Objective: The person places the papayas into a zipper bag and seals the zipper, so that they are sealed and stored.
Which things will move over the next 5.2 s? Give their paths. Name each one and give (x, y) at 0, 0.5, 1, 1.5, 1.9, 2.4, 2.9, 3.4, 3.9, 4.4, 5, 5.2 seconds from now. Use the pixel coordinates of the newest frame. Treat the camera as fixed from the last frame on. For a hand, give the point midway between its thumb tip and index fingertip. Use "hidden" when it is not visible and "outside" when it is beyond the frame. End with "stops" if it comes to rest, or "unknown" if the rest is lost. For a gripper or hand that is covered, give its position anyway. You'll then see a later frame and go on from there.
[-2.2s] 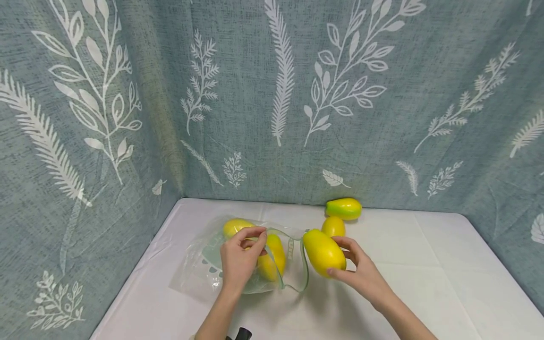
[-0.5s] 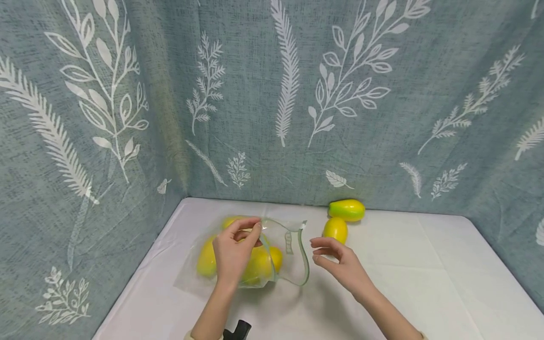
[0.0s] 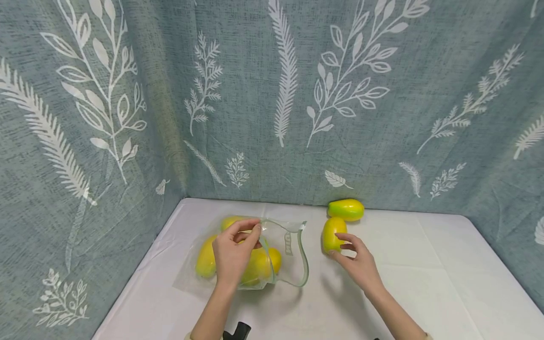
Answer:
yellow papaya: (334, 235) (334, 235) (334, 236) (334, 234) (333, 232) (331, 231) (332, 233) (332, 237) (334, 240) (331, 247) (314, 249) (308, 251)
left hand: (251, 222) (253, 227) (255, 230) (256, 232) (256, 233) (255, 233) (255, 234) (255, 233) (256, 233) (255, 232) (254, 228) (253, 228)
right hand: (321, 240) (328, 239) (325, 234) (324, 233) (325, 233) (326, 234) (327, 235) (329, 239) (333, 242) (331, 246) (317, 246) (310, 246)

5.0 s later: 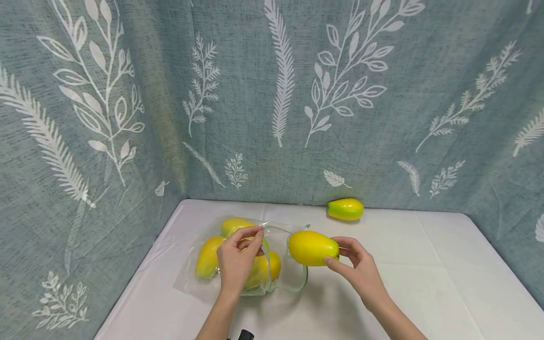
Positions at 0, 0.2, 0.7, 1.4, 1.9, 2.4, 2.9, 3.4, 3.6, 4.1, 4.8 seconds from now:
yellow papaya: (313, 248) (306, 250) (280, 261) (286, 271) stops
right hand: (316, 246) (309, 245) (283, 247) (314, 245) (331, 234) (342, 224) (346, 218) (348, 213) (347, 212) stops

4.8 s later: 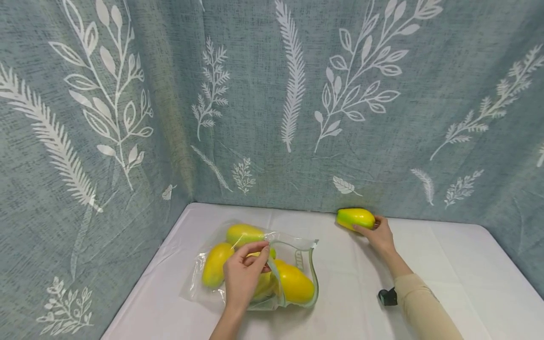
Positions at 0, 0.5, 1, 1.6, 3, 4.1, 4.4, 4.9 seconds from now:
yellow papaya: (293, 282) (293, 282) (293, 282) (293, 282) (276, 277) (274, 271) (277, 276) (285, 293)
yellow-green papaya: (356, 219) (360, 222) (359, 236) (350, 264) (309, 263) (269, 244) (267, 242) (269, 247)
left hand: (259, 244) (260, 244) (261, 243) (261, 242) (269, 233) (265, 232) (271, 239) (285, 258)
right hand: (352, 220) (356, 222) (357, 235) (347, 260) (303, 260) (308, 245) stops

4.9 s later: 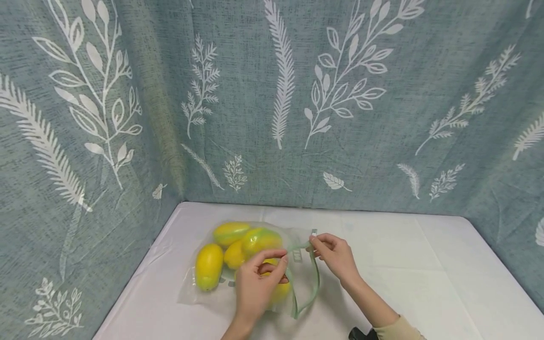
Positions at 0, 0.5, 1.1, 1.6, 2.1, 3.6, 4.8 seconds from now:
yellow papaya: hidden (255, 275) (257, 277) (266, 276) stops
yellow papaya: (277, 286) (277, 296) (270, 303) (281, 305) stops
yellow-green papaya: (262, 243) (266, 244) (270, 246) (275, 248) stops
left hand: (277, 253) (292, 271) (300, 282) (305, 293) (309, 293) (302, 230) (300, 229)

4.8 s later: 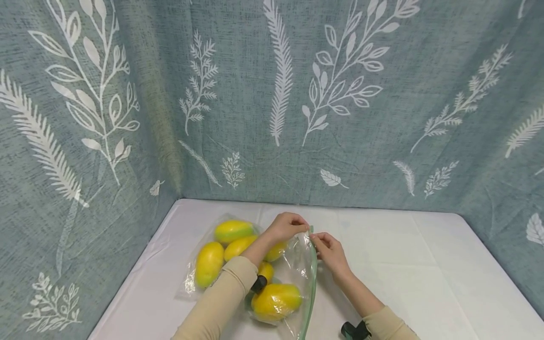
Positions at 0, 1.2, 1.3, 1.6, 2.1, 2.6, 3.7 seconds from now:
left hand: (297, 226) (289, 215) (289, 214) (288, 212) (286, 210) stops
right hand: (299, 234) (299, 254) (299, 256) (299, 264) (302, 281) (302, 295) (303, 311)

